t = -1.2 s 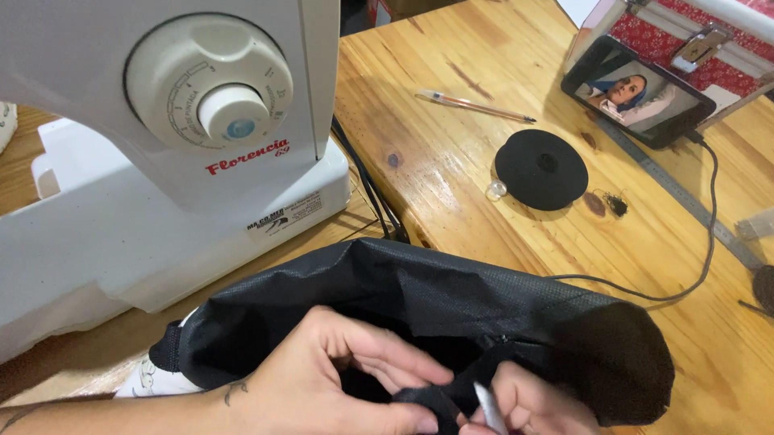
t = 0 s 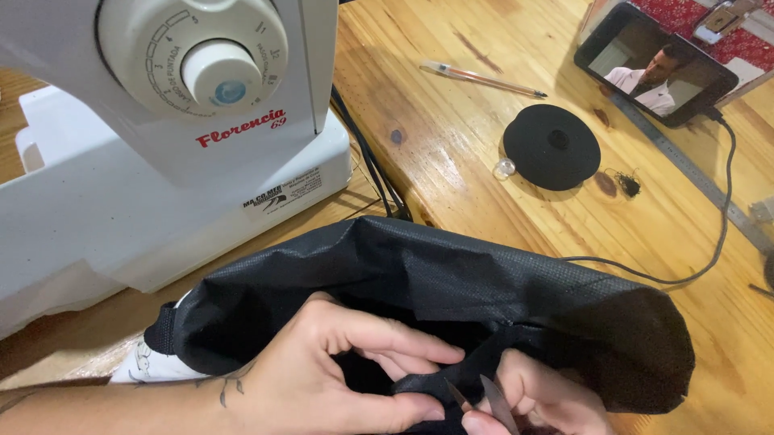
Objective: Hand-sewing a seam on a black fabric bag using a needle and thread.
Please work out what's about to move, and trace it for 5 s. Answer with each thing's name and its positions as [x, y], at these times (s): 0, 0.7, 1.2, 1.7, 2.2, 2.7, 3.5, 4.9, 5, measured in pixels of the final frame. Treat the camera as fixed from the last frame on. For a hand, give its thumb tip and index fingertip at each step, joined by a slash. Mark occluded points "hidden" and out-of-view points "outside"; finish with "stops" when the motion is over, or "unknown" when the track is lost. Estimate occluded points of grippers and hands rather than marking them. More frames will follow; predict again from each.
black fabric bag with white printed panel: [405, 314] [405, 309] [356, 319] [341, 331] [342, 331] [347, 334] [353, 314] stops
metal thread snips: [486, 407] [506, 384] [511, 389] [516, 395] [551, 358] [526, 380] [488, 413] [510, 407] [506, 414]
left hand: [435, 413]/[460, 356] outside/[463, 395] [391, 353]/[468, 336] [443, 408]/[385, 419] outside [443, 421]/[423, 412] [421, 405]/[434, 396] [427, 389]/[439, 386] [426, 388]/[453, 380]
right hand: [469, 410]/outside [503, 397]/[499, 417] outside [510, 387]/[516, 401] [556, 301]/[538, 326] [559, 408]/[582, 413] [488, 404]/outside [480, 409]/[535, 419] [476, 418]/[541, 421]

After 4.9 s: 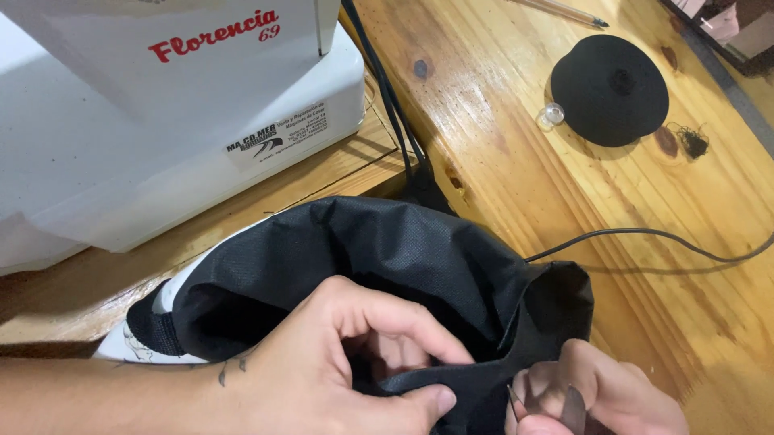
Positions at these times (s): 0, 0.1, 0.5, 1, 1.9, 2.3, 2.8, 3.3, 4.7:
metal thread snips: [550, 414] [539, 415] [521, 411] [536, 409] [524, 405] [518, 410] stops
left hand: [455, 397]/[469, 392] [455, 398]/[486, 386] [457, 402]/[499, 382] [455, 399]/[488, 387] [461, 399]/[498, 377] [459, 379]/[485, 384] [457, 379]/[481, 383] [455, 373]/[473, 389] [453, 387]/[484, 385]
right hand: [514, 416]/[579, 430] [503, 416]/[580, 426] [484, 408]/[565, 433] [501, 407]/outside [489, 402]/[557, 432] [481, 408]/outside [476, 411]/outside [480, 414]/outside [473, 406]/outside

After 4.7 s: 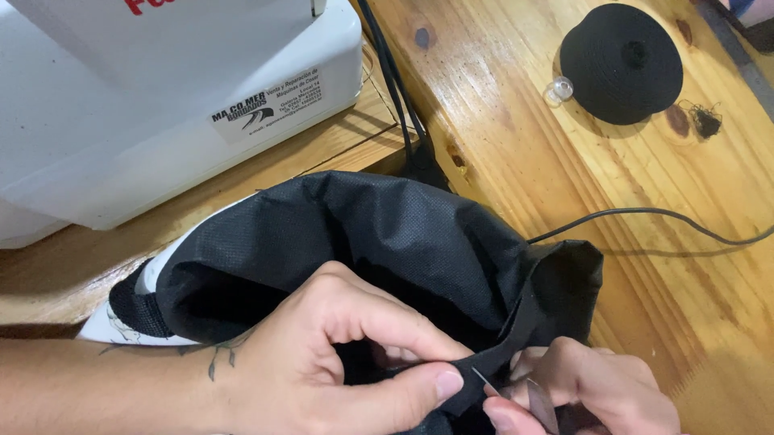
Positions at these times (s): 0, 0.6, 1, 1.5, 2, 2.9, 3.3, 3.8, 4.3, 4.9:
black fabric bag with white printed panel: [365, 285] [361, 286] [350, 294] [358, 286] stops
metal thread snips: [522, 402] [507, 389] [607, 351] [545, 385] [524, 403] [515, 392] [515, 399] [549, 385] [530, 397] [527, 397]
left hand: [459, 380]/[492, 376] [459, 378]/[485, 375] [462, 396]/[488, 376] [448, 372]/[469, 378] [447, 381]/[490, 365] [457, 373]/[486, 366] [459, 379]/[485, 391] [446, 369]/[479, 366] [442, 367]/[482, 361] [446, 373]/[496, 358]
right hand: [477, 396]/[557, 434] [505, 406]/[514, 403] [566, 390]/[549, 330] [512, 389]/[575, 419] [481, 390]/outside [492, 378]/[530, 411] [497, 399]/[515, 405] [531, 380]/[541, 396] [500, 392]/outside [493, 386]/[549, 425]

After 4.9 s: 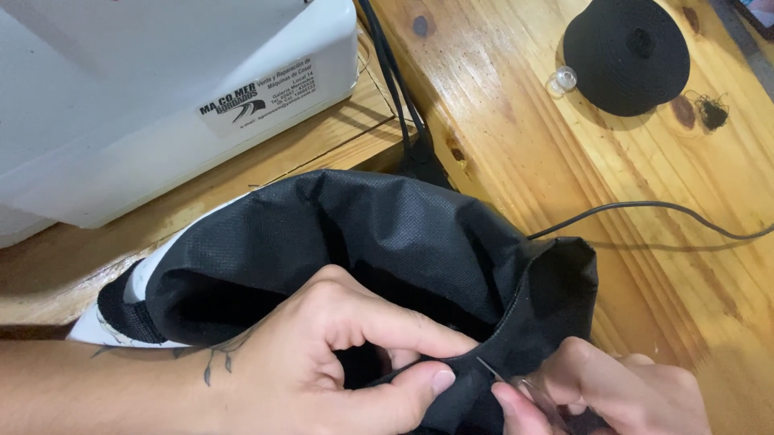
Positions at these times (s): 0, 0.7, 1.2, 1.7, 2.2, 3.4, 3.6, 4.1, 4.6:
black fabric bag with white printed panel: [360, 288] [357, 293] [357, 297] [358, 291] [357, 290] [361, 290] [361, 290] [352, 307] [355, 328]
metal thread snips: [532, 395] [523, 381] [662, 360] [563, 401] [539, 400] [532, 395] [527, 392] [596, 352] [705, 365]
left hand: [451, 375]/[503, 360] [468, 401]/[478, 389] [446, 387]/[460, 387] [422, 375]/[492, 367] [431, 379]/[493, 364] [464, 384]/[508, 360] [465, 389]/[505, 371] [460, 384]/[477, 392] [474, 432]/[517, 417]
right hand: [497, 384]/[555, 424] [525, 390]/[525, 392] [671, 355]/[639, 380] [508, 394]/[536, 406] [490, 373]/[533, 405] [498, 357]/[536, 398] [490, 361]/[541, 401] [600, 346]/[594, 375] [706, 319]/[669, 350]

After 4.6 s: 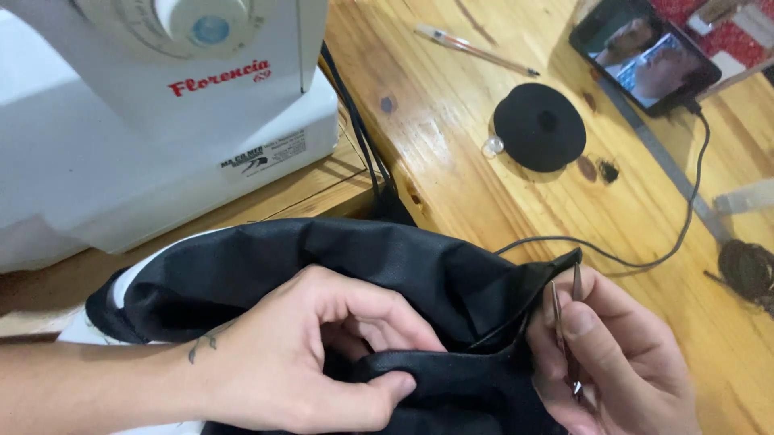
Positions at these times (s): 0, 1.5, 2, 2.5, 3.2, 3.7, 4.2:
black fabric bag with white printed panel: [333, 320] outside [427, 428] [373, 328] [369, 287] [363, 278] [368, 278]
metal thread snips: [568, 338] outside outside [526, 414] hidden hidden [450, 388]
right hand: [565, 306]/[550, 332] outside [511, 415]/[505, 430] [506, 424]/[509, 419] unknown

